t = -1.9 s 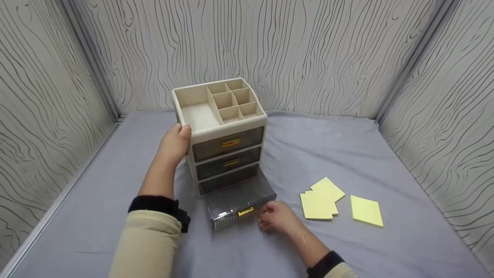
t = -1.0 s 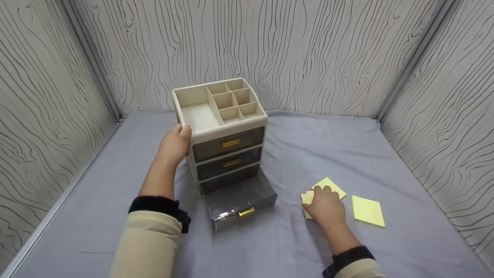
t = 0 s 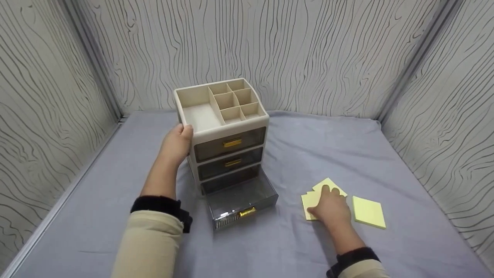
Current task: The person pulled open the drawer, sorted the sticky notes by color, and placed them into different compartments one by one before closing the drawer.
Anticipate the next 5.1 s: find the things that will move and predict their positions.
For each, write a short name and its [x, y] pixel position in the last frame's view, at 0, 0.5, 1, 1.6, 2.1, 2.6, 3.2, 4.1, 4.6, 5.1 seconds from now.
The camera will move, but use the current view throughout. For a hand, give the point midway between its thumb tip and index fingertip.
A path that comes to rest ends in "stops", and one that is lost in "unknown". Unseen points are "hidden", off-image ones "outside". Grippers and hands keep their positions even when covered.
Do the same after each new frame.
yellow sticky note pad: [313, 205] [315, 207] [315, 204] [305, 189] [279, 184] [255, 190] [242, 193] [226, 201] [222, 204] [222, 205]
right hand: [323, 208] [329, 204] [327, 199] [319, 185] [293, 180] [269, 184] [258, 187] [241, 196] [235, 199] [240, 206]

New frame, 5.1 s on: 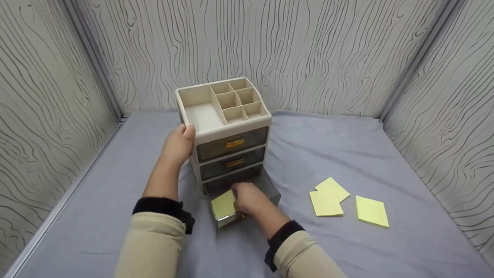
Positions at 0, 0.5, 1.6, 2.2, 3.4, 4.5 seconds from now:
right hand: [242, 206] [242, 211] [256, 188] [307, 185] [329, 198] [328, 201]

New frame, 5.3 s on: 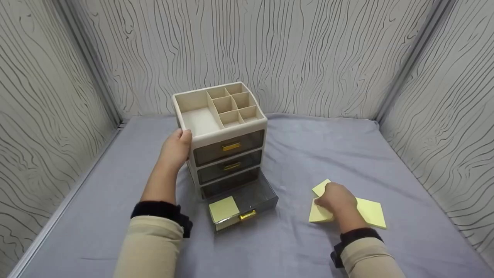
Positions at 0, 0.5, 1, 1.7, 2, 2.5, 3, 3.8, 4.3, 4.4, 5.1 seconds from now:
yellow sticky note pad: [320, 211] [320, 212] [302, 199] [269, 184] [253, 188] [236, 193] [227, 196] [219, 198] stops
right hand: [328, 205] [325, 207] [311, 193] [284, 185] [270, 190] [253, 196] [245, 202] [236, 209] stops

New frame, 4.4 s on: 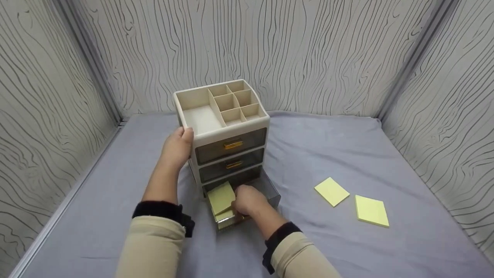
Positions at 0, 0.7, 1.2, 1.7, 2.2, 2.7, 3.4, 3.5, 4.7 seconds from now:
yellow sticky note pad: [332, 192] [332, 192] [332, 192] [332, 192] [332, 188] [332, 190] [333, 191] [334, 192] [328, 181]
right hand: [243, 211] [242, 208] [262, 181] [315, 170] [335, 195] [337, 196] [337, 196] [338, 196] [335, 182]

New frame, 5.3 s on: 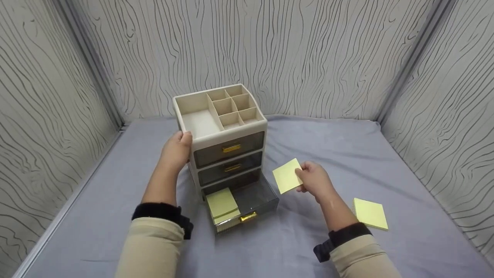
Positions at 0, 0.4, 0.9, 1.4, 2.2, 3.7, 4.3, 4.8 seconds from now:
yellow sticky note pad: [288, 176] [272, 180] [258, 188] [251, 192] [245, 198] [244, 202] [248, 203] [248, 203]
right hand: [302, 178] [286, 182] [273, 187] [264, 193] [259, 199] [259, 207] [268, 189] [318, 183]

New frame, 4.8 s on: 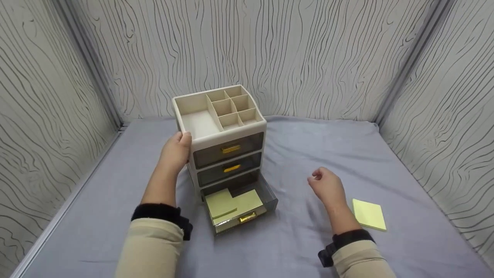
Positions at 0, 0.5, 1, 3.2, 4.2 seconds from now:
yellow sticky note pad: [369, 215] [369, 215] [369, 214] [363, 207] [305, 181]
right hand: [317, 184] [352, 200] [363, 209] [379, 208] [317, 181]

